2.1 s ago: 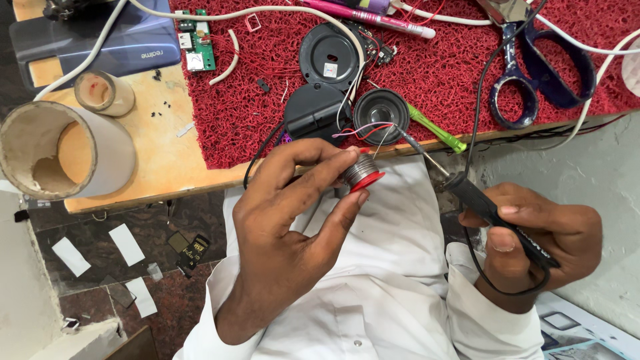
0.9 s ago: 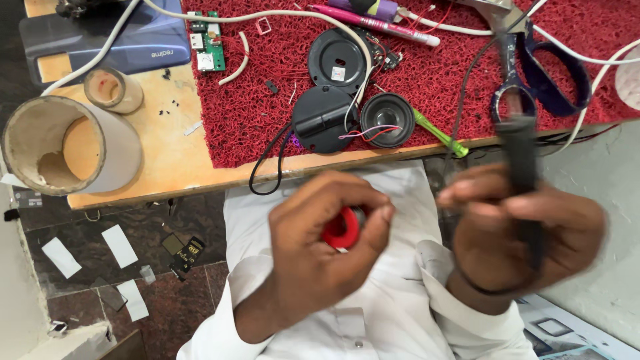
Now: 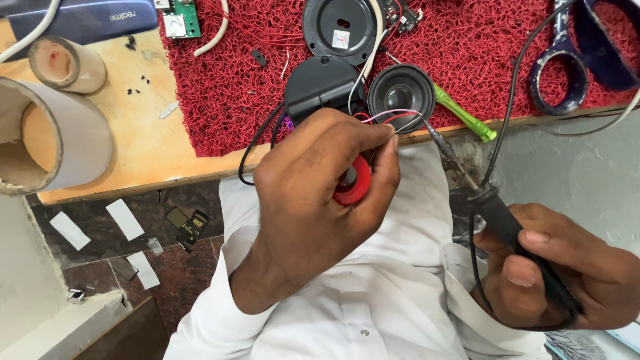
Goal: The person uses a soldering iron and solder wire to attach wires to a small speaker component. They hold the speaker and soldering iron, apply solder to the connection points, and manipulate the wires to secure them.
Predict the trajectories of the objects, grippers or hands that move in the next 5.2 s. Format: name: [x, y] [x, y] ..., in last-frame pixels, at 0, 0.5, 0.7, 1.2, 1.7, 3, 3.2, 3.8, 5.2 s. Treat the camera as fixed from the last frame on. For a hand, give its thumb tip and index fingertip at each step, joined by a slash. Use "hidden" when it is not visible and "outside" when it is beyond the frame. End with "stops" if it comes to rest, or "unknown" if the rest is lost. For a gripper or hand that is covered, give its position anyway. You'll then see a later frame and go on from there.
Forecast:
right hand: [512, 252]/[511, 217] [521, 252]/[522, 227] [529, 256]/[533, 231] [529, 262]/[535, 234] [524, 258]/[537, 228] [524, 254]/[521, 226] [529, 258]/[526, 232] [526, 259]/[525, 228] [529, 262]/[531, 234]

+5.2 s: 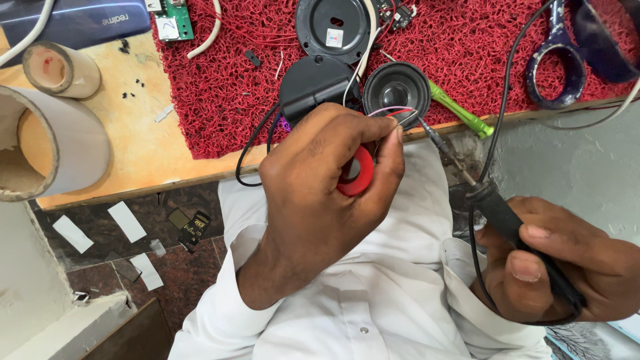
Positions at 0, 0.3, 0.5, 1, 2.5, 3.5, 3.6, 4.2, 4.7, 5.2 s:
black soldering iron: [493, 204] [495, 204] [498, 206] [496, 204] [494, 206] [499, 207] [496, 207] [494, 207] [522, 205] [558, 83]
red spool of solder wire: [354, 171] [355, 170] [357, 169] [360, 168] [359, 167] [362, 167] [358, 167] [262, 145] [205, 105] [184, 71]
left hand: [397, 135]/[385, 128] [399, 134]/[387, 127] [399, 134]/[386, 130] [403, 134]/[388, 127] [406, 129]/[390, 125] [407, 129]/[394, 123] [406, 129]/[392, 125] [302, 101]/[292, 103] [230, 87]/[192, 61] [394, 138]/[385, 104]
right hand: [530, 255]/[532, 227] [536, 249]/[536, 218] [535, 237]/[525, 225] [529, 252]/[532, 225] [531, 241]/[524, 226] [539, 249]/[521, 238] [534, 252]/[518, 238] [535, 245]/[527, 237] [559, 258]/[560, 230] [462, 172]/[518, 140]

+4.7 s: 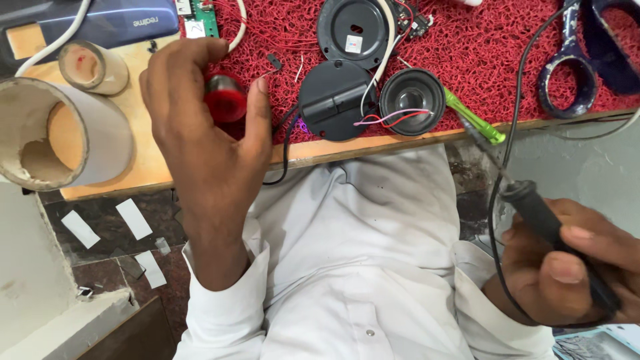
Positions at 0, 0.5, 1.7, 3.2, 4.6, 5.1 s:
black soldering iron: [532, 206] [580, 86] outside outside [538, 77] [515, 79]
red spool of solder wire: [225, 100] [209, 65] stops
small round speaker: [412, 102] [422, 96] [418, 77] [427, 73] [436, 91] [435, 92]
green screwdriver: [474, 117] [474, 117] hidden [517, 6] [507, 15] [507, 15]
left hand: [253, 82]/[220, 55] [419, 135]/[412, 102] [397, 97]/[393, 82] [414, 79]/[402, 66] [411, 88]/[402, 75] [416, 91]/[403, 84]
right hand: [569, 258]/[570, 231] [481, 171]/[537, 140] [438, 75]/[500, 40] [408, 89]/[473, 47] [458, 134]/[530, 108] [425, 136]/[497, 124]

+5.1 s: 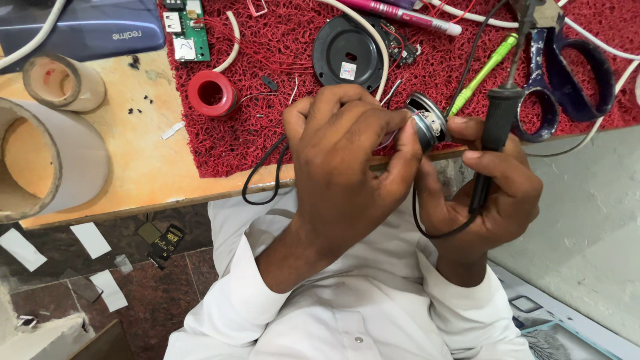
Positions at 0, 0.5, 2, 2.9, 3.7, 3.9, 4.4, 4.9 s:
black soldering iron: [500, 118] [506, 111] [501, 116] [488, 115] [491, 112] [496, 108] [559, 111] [566, 173]
small round speaker: [426, 122] [427, 120] [433, 123] [438, 124] [447, 123] [452, 121] [457, 118] [458, 123]
left hand: [415, 125]/[404, 119] [421, 129]/[405, 132] [426, 123]/[412, 125] [433, 118]/[430, 96] [443, 122]/[425, 106] [447, 118]/[428, 105] [446, 117]/[432, 110] [448, 121]/[436, 109]
right hand: [420, 164]/[485, 157] [425, 150]/[486, 154] [432, 149]/[488, 155] [451, 134]/[491, 147] [459, 136]/[487, 150] [463, 128]/[487, 140] [516, 161]/[560, 146] [533, 227]/[556, 195]

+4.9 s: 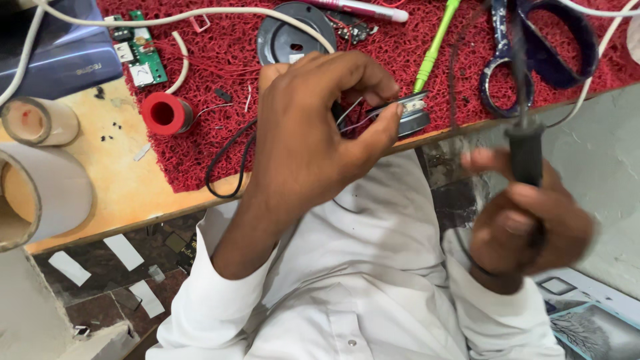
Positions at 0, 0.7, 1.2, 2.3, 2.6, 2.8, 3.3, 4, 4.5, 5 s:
black soldering iron: [526, 152] [457, 76] [467, 76] [492, 186] [465, 195] [466, 193] [466, 190] [464, 187] [460, 188] [458, 187]
small round speaker: [408, 114] [395, 117] [399, 115] stops
left hand: [394, 114]/[380, 103] [371, 128]/[362, 120] [382, 129]/[374, 112] [388, 128]/[385, 119] [386, 129]/[385, 120] [389, 128]/[388, 116] [388, 129]/[389, 117] [389, 126]/[390, 117] [391, 125]/[389, 119] [390, 127]/[383, 124]
right hand: [497, 213]/[522, 176] [395, 135]/[443, 117] [395, 130]/[446, 122] [493, 216]/[529, 188] [479, 221]/[504, 201] [478, 215]/[503, 194] [479, 213]/[502, 193] [470, 212]/[493, 195] [469, 210]/[488, 199] [468, 214]/[488, 202]

